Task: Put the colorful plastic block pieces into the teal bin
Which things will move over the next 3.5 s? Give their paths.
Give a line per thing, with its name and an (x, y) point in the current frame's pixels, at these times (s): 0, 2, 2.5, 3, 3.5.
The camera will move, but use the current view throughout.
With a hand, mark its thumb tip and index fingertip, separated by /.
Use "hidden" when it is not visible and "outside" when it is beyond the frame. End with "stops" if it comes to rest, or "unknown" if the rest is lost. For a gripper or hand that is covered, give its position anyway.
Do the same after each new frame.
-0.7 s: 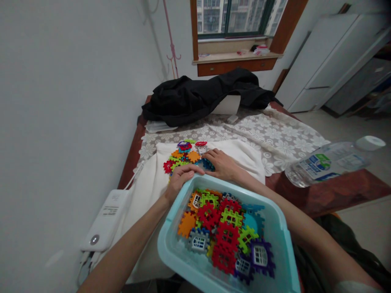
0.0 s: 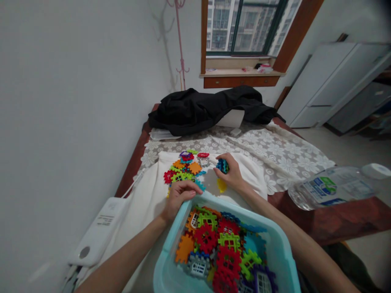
stack of teal and green gear pieces: (222, 166) (224, 161) (229, 160) (236, 155) (225, 161)
right hand: (216, 168)/(217, 161) (219, 163)/(218, 151) (224, 159)/(224, 149) (230, 155)/(231, 149) (222, 162)/(220, 156)

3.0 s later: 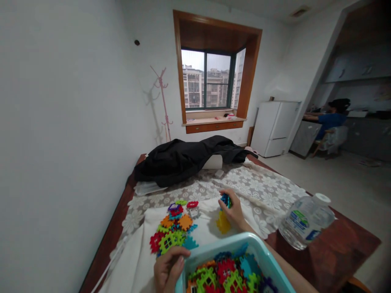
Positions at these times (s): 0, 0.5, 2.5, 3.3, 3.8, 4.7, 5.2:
stack of teal and green gear pieces: (225, 201) (217, 210) hidden hidden hidden hidden hidden
bunch of green and red block pieces: (167, 241) (167, 241) (165, 231) (162, 237) (163, 234) (168, 231) (169, 231)
right hand: (220, 202)/(220, 195) (214, 211)/(211, 204) (166, 241)/(165, 227) (172, 236)/(161, 232) (171, 238)/(163, 238) (174, 236)/(169, 234) unknown

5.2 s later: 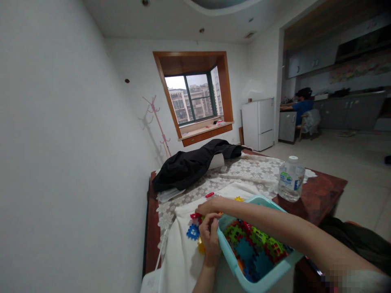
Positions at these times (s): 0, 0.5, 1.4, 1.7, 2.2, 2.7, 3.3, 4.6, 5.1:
bunch of green and red block pieces: (198, 219) (199, 218) (200, 219) (201, 219) (209, 205) (217, 190) (253, 253) stops

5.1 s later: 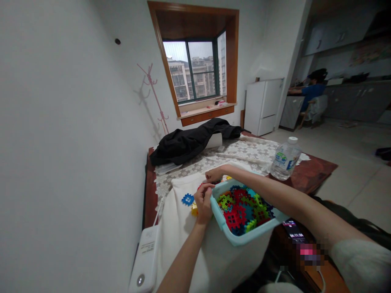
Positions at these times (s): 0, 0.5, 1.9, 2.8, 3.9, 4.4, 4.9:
bunch of orange, purple and teal block pieces: hidden hidden (234, 197) (238, 206) stops

